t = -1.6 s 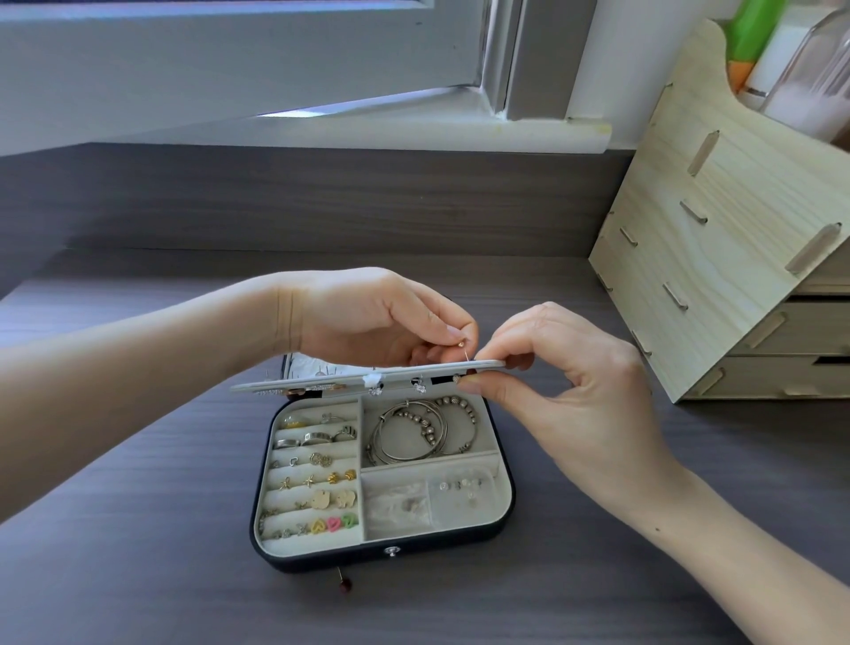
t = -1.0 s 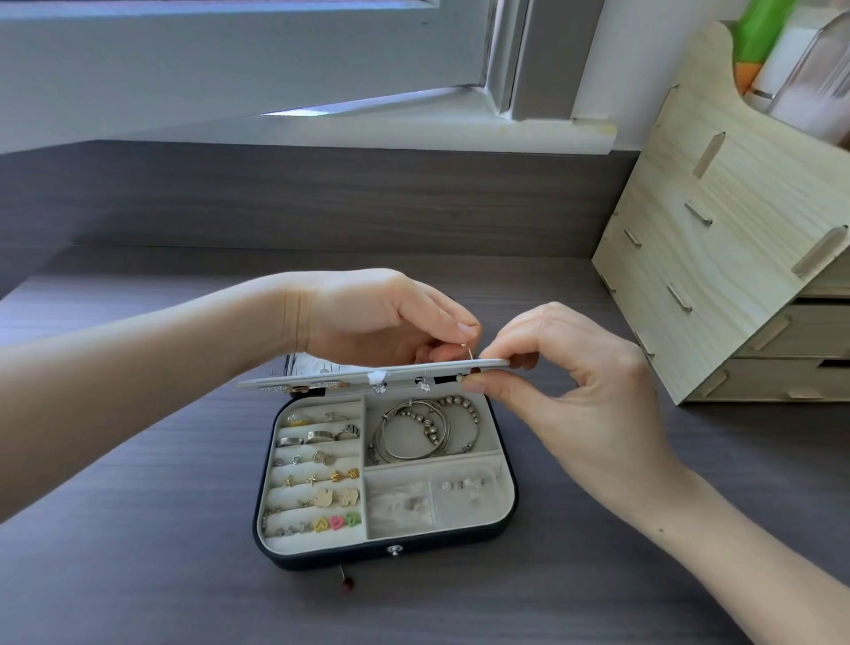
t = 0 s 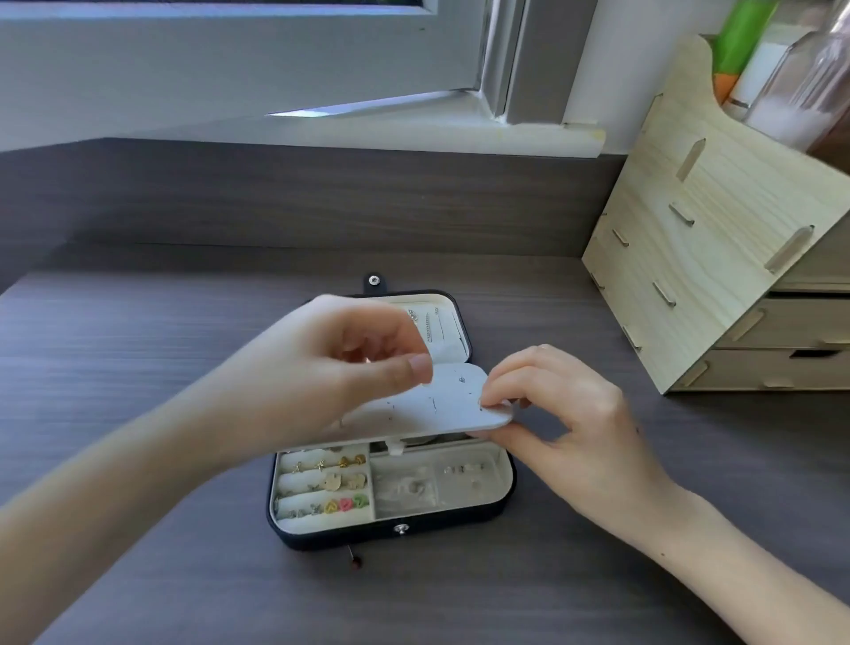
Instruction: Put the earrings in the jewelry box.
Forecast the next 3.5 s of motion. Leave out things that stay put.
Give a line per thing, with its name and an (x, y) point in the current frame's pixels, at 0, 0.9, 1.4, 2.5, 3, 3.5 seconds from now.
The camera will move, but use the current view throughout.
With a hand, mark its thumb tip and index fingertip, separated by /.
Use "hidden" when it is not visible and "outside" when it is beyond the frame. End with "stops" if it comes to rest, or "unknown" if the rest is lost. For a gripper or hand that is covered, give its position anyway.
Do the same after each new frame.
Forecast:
white earring holder panel: (405, 406) (409, 383) (382, 384) stops
left hand: (447, 373)/(439, 382) (452, 360)/(465, 365) (469, 535)/(443, 543) (516, 487)/(511, 505) (548, 560)/(525, 551) (537, 532)/(513, 543)
right hand: (474, 404)/(484, 397) (483, 382)/(488, 369) (483, 378)/(486, 370) (488, 375)/(490, 362) (488, 378)/(493, 369) (488, 378)/(492, 371)

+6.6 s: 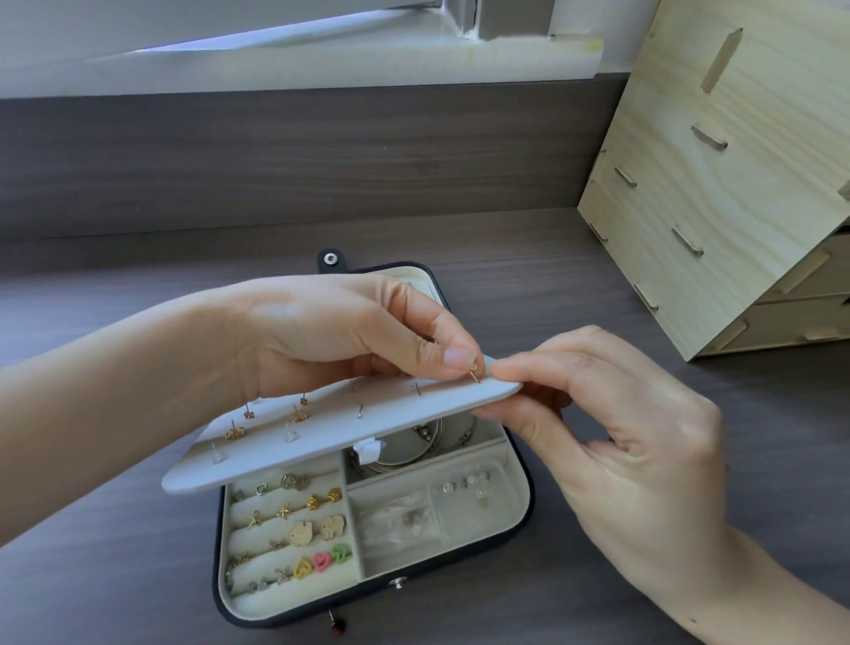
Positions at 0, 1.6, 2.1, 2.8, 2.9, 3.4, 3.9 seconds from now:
white earring holder panel: hidden (346, 420) (345, 410) (344, 406) (345, 404) stops
left hand: (458, 356)/(448, 372) (469, 409)/(465, 396) (484, 383)/(477, 384) (480, 392)/(488, 387) (477, 385)/(489, 383) (468, 385)/(496, 326) (486, 386)/(489, 327)

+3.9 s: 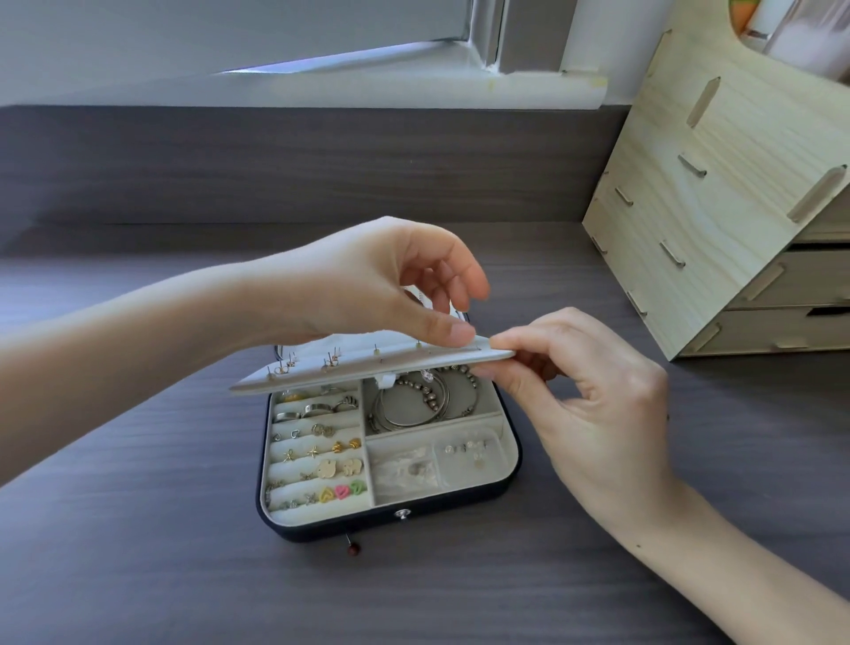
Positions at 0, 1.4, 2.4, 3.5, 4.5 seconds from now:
white earring holder panel: (372, 360) (371, 364) (374, 366) (369, 293) (364, 267)
left hand: (486, 351)/(492, 308) (489, 342)/(476, 349) (490, 332)/(480, 345) (283, 247)/(295, 222) (289, 231)/(294, 201)
right hand: (483, 351)/(493, 342) (482, 350)/(491, 342) (482, 347)/(490, 343) (383, 523)/(372, 540) (382, 493)/(376, 472)

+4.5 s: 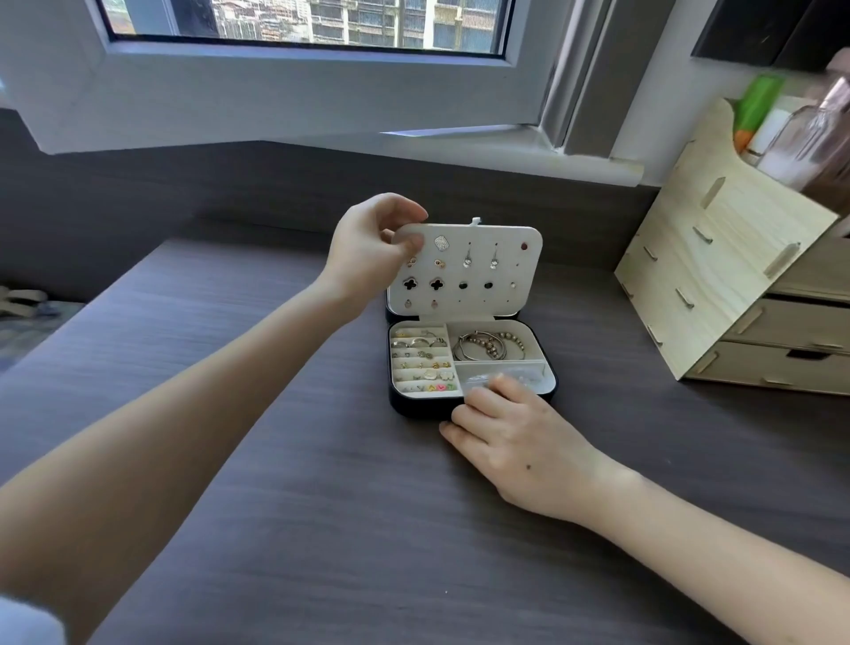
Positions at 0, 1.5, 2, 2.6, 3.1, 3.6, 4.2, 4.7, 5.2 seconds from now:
white earring holder panel: (462, 271) (469, 278) (462, 281) (451, 285) (444, 291) (447, 290) (453, 289) (468, 277) (468, 275)
red stud earring: hidden (469, 267) (464, 266) hidden hidden (460, 264) (493, 267) (519, 270) (522, 278)
left hand: (417, 240)/(426, 221) (460, 254)/(457, 258) (452, 249)/(452, 258) (449, 249)/(451, 259) (450, 250)/(451, 261) (448, 248)/(449, 261) (454, 246)/(452, 262) (451, 239)/(444, 260) (445, 224)/(441, 246)
right hand: (465, 418)/(450, 417) (469, 259)/(459, 286) (465, 240)/(450, 280) (455, 254)/(450, 275) (459, 243)/(444, 284) (458, 253)/(456, 282) (458, 256)/(449, 272) (519, 272)/(519, 275) (523, 281)/(524, 290)

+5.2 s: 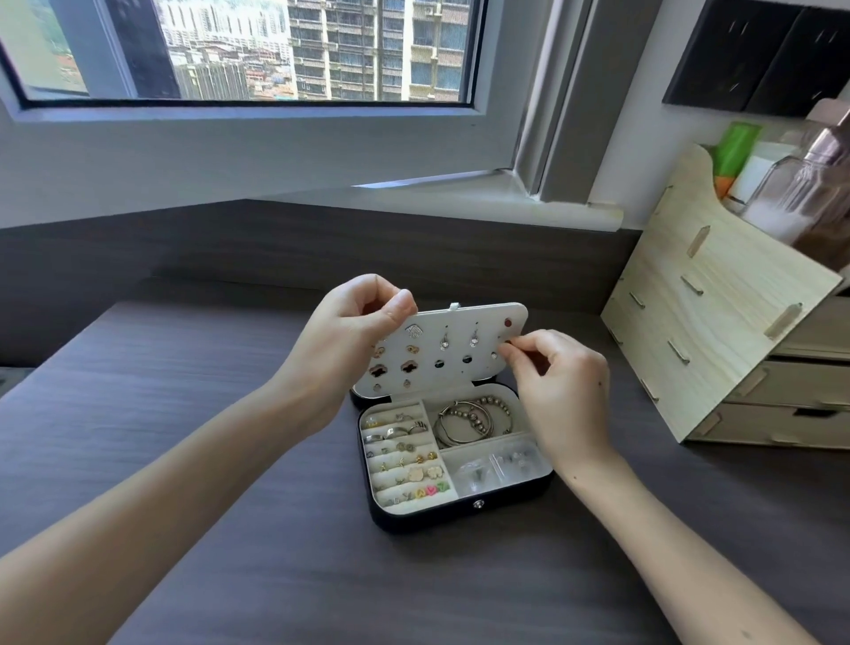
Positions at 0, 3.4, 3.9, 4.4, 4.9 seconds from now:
white earring holder panel: (441, 350) hidden hidden (444, 376) (444, 377)
red stud earring: (503, 342) hidden hidden (512, 374) (513, 375)

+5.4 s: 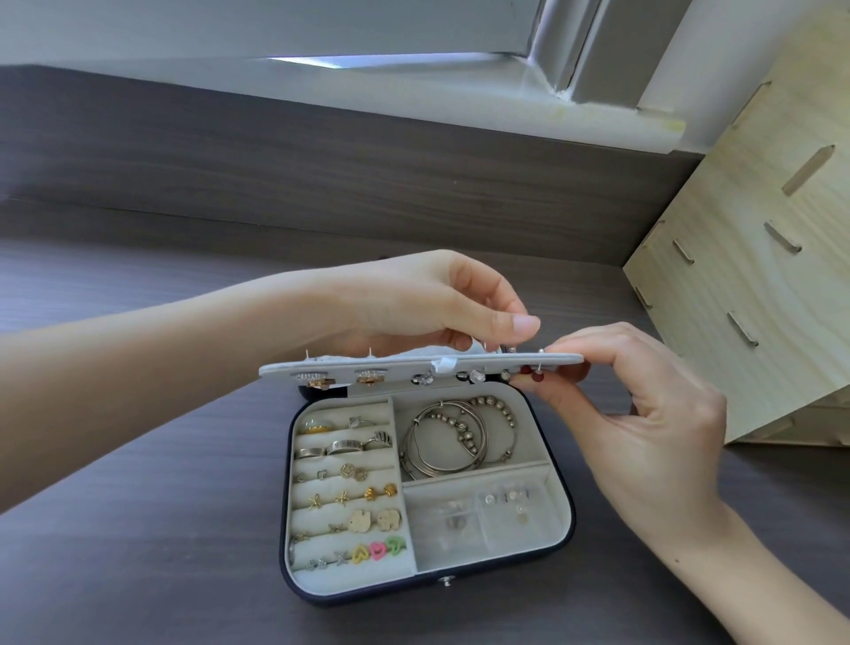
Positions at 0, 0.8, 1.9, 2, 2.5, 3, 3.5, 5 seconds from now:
white earring holder panel: (422, 368) (420, 368) (419, 367) (419, 365) (420, 368) (420, 369) (424, 383) (421, 320)
black jewelry box lid: (379, 335) (379, 335) (379, 335) (379, 335) (379, 335) (379, 335) (379, 335) (422, 232)
red stud earring: (525, 370) (524, 370) (520, 368) (519, 367) (521, 367) (521, 370) hidden (529, 290)
left hand: (548, 341)/(528, 348) (544, 340)/(501, 371) (516, 356)/(513, 367) (512, 350)/(518, 361) (489, 354)/(513, 359) (500, 352)/(506, 365) (320, 259)/(287, 261) (350, 260)/(340, 227)
right hand: (525, 366)/(540, 358) (522, 364)/(540, 358) (522, 360)/(541, 360) (521, 359)/(539, 359) (529, 362)/(541, 360) (531, 362)/(538, 360) (523, 377)/(543, 375) (548, 260)/(544, 274)

